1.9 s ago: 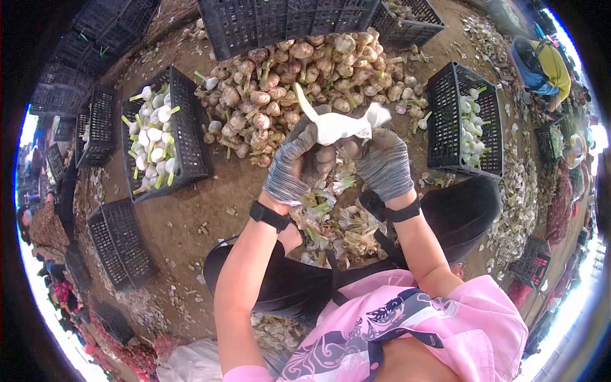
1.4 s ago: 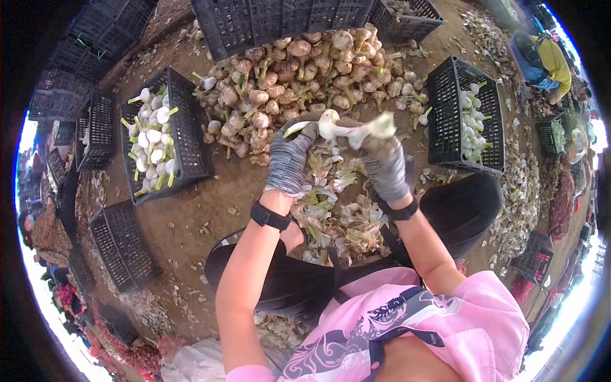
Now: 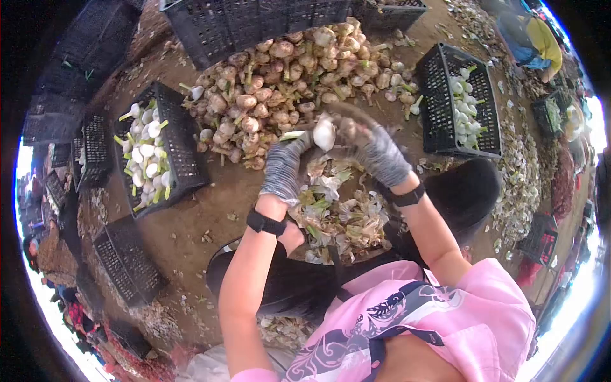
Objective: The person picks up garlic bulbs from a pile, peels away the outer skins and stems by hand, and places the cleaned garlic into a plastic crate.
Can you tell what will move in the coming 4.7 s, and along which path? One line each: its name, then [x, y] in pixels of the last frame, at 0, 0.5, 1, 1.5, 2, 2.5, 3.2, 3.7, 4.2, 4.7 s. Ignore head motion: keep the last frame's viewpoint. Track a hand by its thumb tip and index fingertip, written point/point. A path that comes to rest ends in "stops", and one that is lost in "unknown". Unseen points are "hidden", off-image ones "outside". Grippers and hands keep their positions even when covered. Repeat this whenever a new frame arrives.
small garlic bulb with thin stem: [325, 133] [483, 96] hidden hidden hidden hidden hidden hidden hidden hidden
garlic bulb with thick green stem: hidden hidden hidden [306, 119] [308, 127] [304, 123] [313, 138] [318, 141] [242, 127] hidden
left hand: [308, 136]/[311, 129] [330, 147]/[331, 140] [326, 150]/[323, 143] [310, 135]/[290, 122] [328, 148]/[302, 108] [289, 120]/[298, 112] [323, 138]/[315, 124] [288, 140]/[293, 122] [224, 133]/[224, 132] [150, 146]/[154, 141]
right hand: [343, 136]/[339, 112] [447, 101]/[437, 92] [333, 100]/[335, 101] [313, 131]/[316, 106] [330, 115]/[323, 108] [334, 140]/[332, 123] [342, 146]/[335, 124] [358, 137]/[346, 135] [348, 186]/[349, 173] [262, 116]/[259, 111]

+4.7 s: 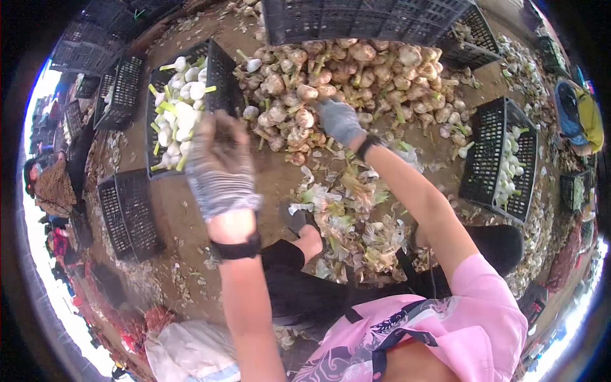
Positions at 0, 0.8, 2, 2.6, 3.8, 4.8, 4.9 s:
garlic bulb with short green stem: [327, 92] [332, 149] [402, 184] [404, 199] [352, 148] [151, 146] [146, 158]
purple-tinged garlic bulb: [306, 93] [306, 93] [306, 93] [306, 93] [306, 93] [306, 93] [285, 102]
left hand: [203, 120]/[208, 115] [354, 148]/[324, 105] [375, 153]/[368, 123] [404, 174]/[383, 141] [319, 127]/[330, 126] [193, 122]/[202, 116] [209, 117]/[215, 116]
right hand: [324, 116]/[322, 110] [360, 123]/[354, 118] [401, 150]/[395, 140] [402, 179]/[403, 145] [459, 187]/[443, 181] [304, 125]/[297, 108] [296, 119]/[291, 109]

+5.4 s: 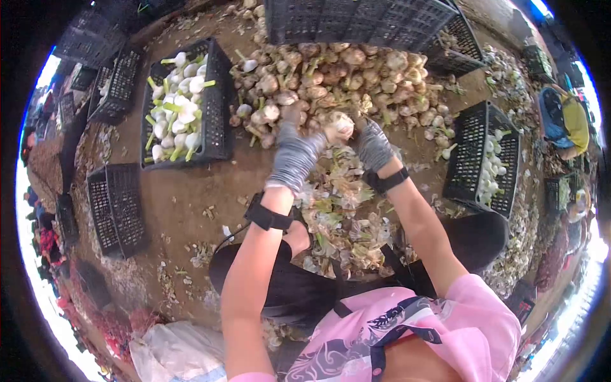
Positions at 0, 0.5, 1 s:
purple-tinged garlic bulb: [339, 126] [406, 159] [393, 158]
left hand: [330, 126]/[307, 106] [380, 162]/[368, 116] [335, 122]/[339, 123]
right hand: [352, 112]/[342, 116] [377, 143]/[373, 129] [371, 160]/[371, 144]

